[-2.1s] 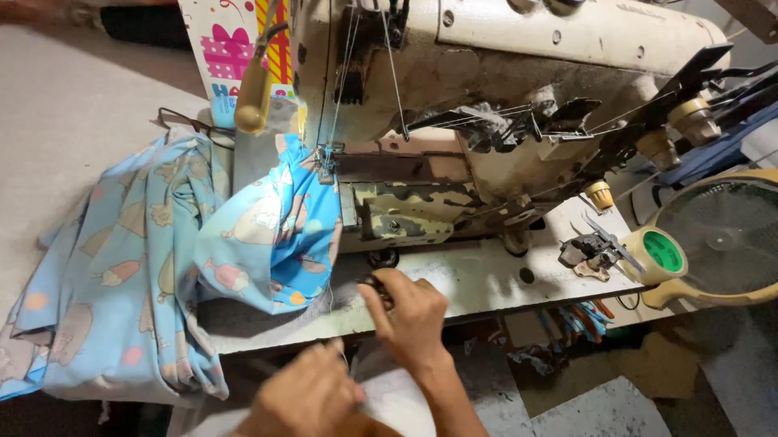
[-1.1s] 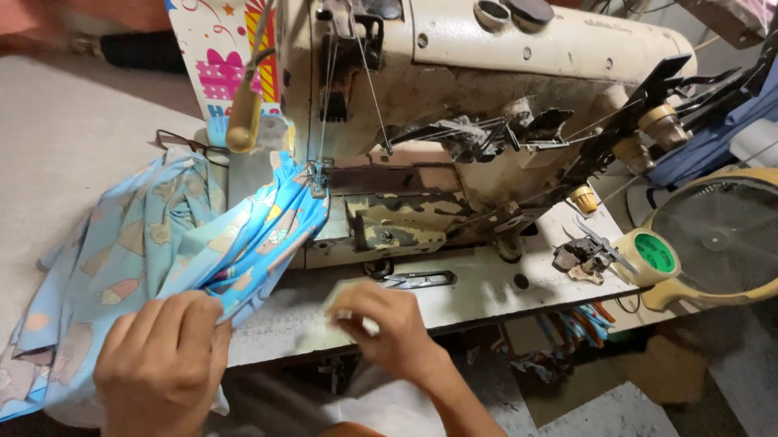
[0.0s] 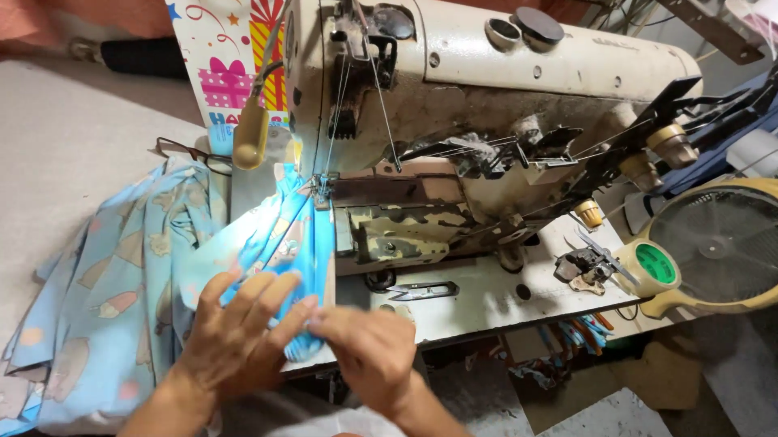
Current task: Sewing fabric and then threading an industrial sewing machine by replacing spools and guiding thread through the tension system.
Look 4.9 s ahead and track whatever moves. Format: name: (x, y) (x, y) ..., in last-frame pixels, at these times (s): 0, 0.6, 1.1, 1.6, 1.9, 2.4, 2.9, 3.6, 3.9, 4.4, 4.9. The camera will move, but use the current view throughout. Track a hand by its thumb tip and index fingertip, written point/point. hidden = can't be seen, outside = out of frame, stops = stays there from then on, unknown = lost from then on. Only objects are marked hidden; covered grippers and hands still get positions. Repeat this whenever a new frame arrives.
light blue cartoon-print garment: (170, 273) (173, 265) (151, 263) (146, 260) (142, 254) (141, 246) (113, 255) (102, 298) (133, 298) (137, 281) (166, 310)
black thread snips: (423, 290) (423, 290) (423, 290) (423, 290) (423, 290) (421, 296) (403, 299) (415, 287) (420, 283) (440, 282) (440, 282)
left hand: (304, 316)/(310, 303) (289, 276)/(310, 266) (250, 232)/(294, 198) (288, 197)/(274, 210) (259, 179)/(274, 139) (275, 148)/(281, 152) (225, 182)/(222, 185) (196, 243)/(198, 246) (23, 322)/outside (42, 336)/(27, 330) outside
right hand: (319, 330)/(309, 325) (320, 306)/(323, 301) (325, 252)/(322, 250) (321, 276)/(312, 278) (436, 283)/(428, 278) (418, 292)/(422, 283) (411, 297)/(407, 289) (297, 223)/(302, 214) (401, 279)/(414, 269) outside (388, 317)/(378, 317)

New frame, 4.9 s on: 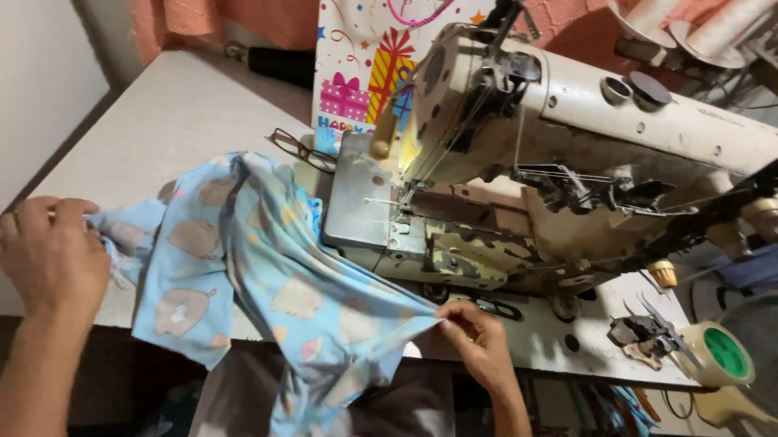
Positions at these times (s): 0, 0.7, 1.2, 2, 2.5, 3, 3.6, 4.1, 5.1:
light blue cartoon-print garment: (261, 267) (252, 248) (277, 260) (293, 280) (303, 282) (315, 286) (284, 271) (273, 256) (273, 254)
black thread snips: (494, 307) (494, 307) (494, 307) (456, 352) (446, 340) (528, 319) stops
left hand: (90, 231)/(94, 214) (373, 331)/(362, 325) (359, 307)/(376, 290) (413, 317)/(406, 320) (428, 340)/(424, 338) (431, 372)/(440, 364) (395, 385)/(393, 378) (348, 351)/(314, 349) (336, 385)/(342, 361)
right hand: (445, 322)/(436, 320) (402, 343)/(403, 323) (462, 317)/(456, 311) (444, 348)/(458, 334) (453, 328)/(458, 335) (484, 364)/(479, 372) (418, 380)/(409, 391) (407, 354)/(411, 353) (401, 369)/(406, 358)

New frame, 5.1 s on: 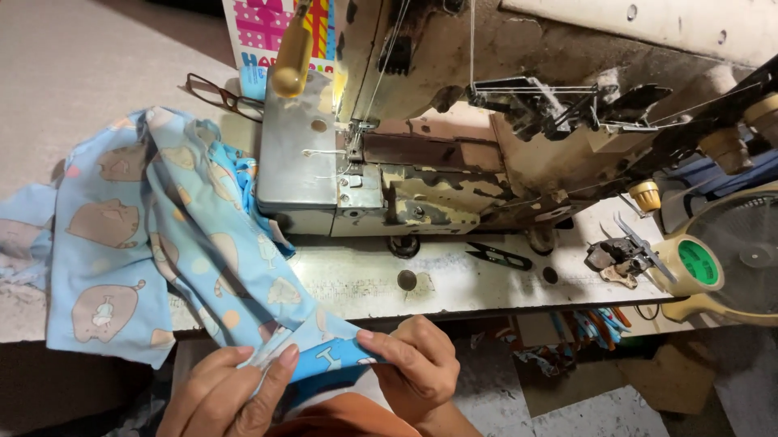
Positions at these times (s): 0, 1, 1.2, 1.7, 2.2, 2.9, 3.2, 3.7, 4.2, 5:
light blue cartoon-print garment: (182, 237) (225, 216) (236, 219) (243, 221) (210, 216) (243, 199) (240, 195) (235, 220) (204, 228) (191, 218)
left hand: (290, 372)/(290, 348) (336, 140)/(306, 138) (335, 140)/(296, 139) (276, 170)/(243, 130) (326, 202)/(333, 185) (358, 191)/(338, 185) (331, 187)/(357, 177) (303, 170)/(316, 147) (191, 235)/(194, 212) (329, 278)/(289, 219)
right hand: (364, 342)/(366, 332) (379, 223)/(381, 238) (363, 222)/(369, 255) (353, 255)/(351, 245) (354, 266)/(343, 268) (328, 252)/(295, 241) (316, 295)/(295, 278) (353, 277)/(316, 274) (353, 249)/(338, 255) (324, 313)/(319, 305)

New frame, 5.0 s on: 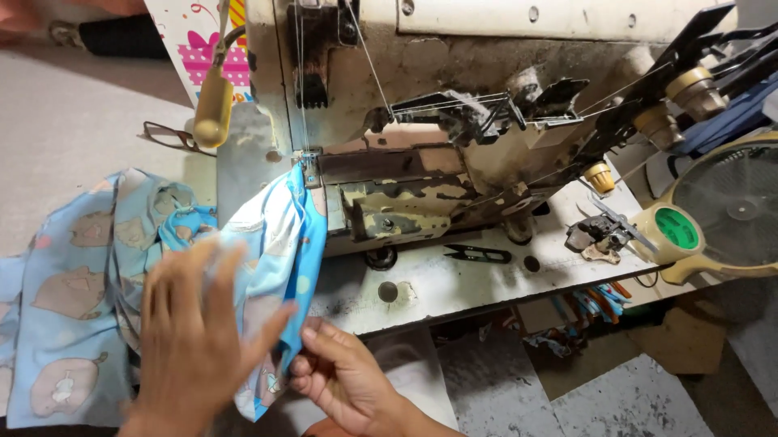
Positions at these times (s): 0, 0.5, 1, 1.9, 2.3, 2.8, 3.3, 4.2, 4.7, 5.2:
light blue cartoon-print garment: (152, 261) (171, 266) (178, 265) (175, 280) (177, 281) (174, 276) (169, 266) (144, 254) (162, 292) (172, 284)
left hand: (291, 301)/(239, 251) (193, 265)/(204, 267) (180, 208)/(169, 218) (317, 404)/(309, 413) (329, 410)/(315, 417) (255, 331)/(262, 318) (230, 290)/(217, 289) (71, 175)/(65, 182) (196, 436)/(228, 415) (292, 399)/(304, 385)
right hand: (300, 333)/(296, 326) (306, 354)/(281, 359) (323, 312)/(313, 307) (332, 288)/(306, 284) (306, 369)/(325, 350) (335, 377)/(304, 362) (321, 305)/(302, 302) (319, 259)/(325, 276) (321, 261)/(316, 269) (316, 370)/(309, 366)

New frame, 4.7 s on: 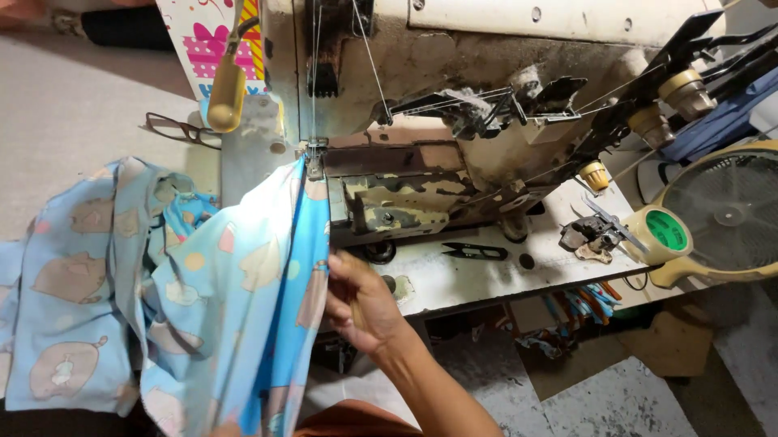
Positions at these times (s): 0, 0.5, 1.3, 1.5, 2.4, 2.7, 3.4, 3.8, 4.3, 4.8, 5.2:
light blue cartoon-print garment: (170, 285) (182, 277) (185, 268) (182, 258) (179, 265) (176, 256) (174, 254) (176, 248) stops
black thread snips: (475, 251) (475, 251) (475, 251) (475, 251) (475, 251) (475, 251) (475, 251) (475, 251) (410, 277) (330, 252) (333, 257)
left hand: (199, 431)/(231, 410) (299, 393)/(310, 380) (256, 333)/(241, 338) (261, 298)/(250, 297) (289, 389)/(287, 387) (288, 314)/(295, 305) (306, 274)/(298, 251) (307, 270)/(332, 241) (295, 264)/(289, 264) (301, 277)/(297, 281) (303, 282)/(300, 289)
right hand: (330, 257)/(325, 265) (324, 365)/(315, 361) (334, 348)/(316, 356) (329, 295)/(321, 301) (322, 295)/(299, 285) (343, 297)/(311, 305) (347, 279)/(337, 255) (479, 267)/(465, 245) (421, 278)/(410, 273) (309, 261)/(326, 253) (317, 266)/(328, 259)

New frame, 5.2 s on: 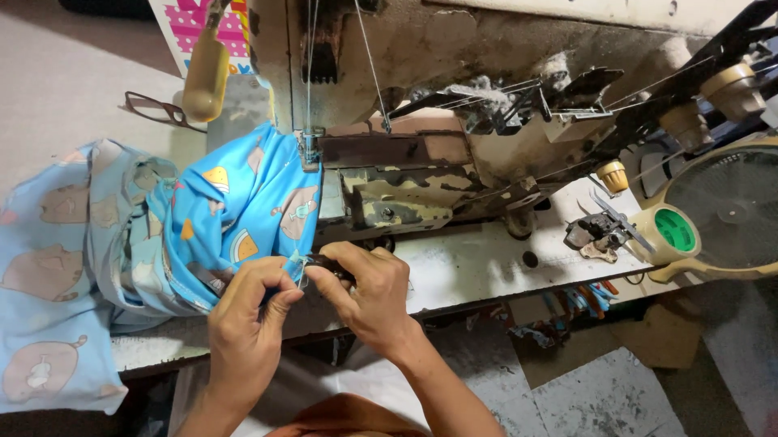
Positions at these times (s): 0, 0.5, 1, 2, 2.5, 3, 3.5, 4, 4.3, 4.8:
light blue cartoon-print garment: (152, 243) (156, 242) (163, 248) (129, 242) (137, 235) (136, 235) (128, 231) (115, 240) stops
black thread snips: (326, 265) (324, 268) (371, 269) (369, 222) (349, 277) (356, 247) (409, 271) (415, 259) stops
left hand: (294, 286)/(290, 292) (297, 290)/(291, 296) (353, 346)/(352, 330) (211, 189)/(233, 168) (286, 218)/(283, 172) (273, 208)/(283, 177) (270, 182)/(269, 143) (271, 135)/(268, 122) (273, 130)/(283, 122) (278, 84)/(283, 77)
right hand: (309, 267)/(322, 260) (312, 267)/(319, 265) (331, 277)/(332, 261) (322, 234)/(325, 201) (307, 275)/(303, 288) (314, 235)/(317, 261) (389, 259)/(393, 251) (568, 235)/(557, 235) (558, 236)/(556, 247) (424, 263)/(425, 258)

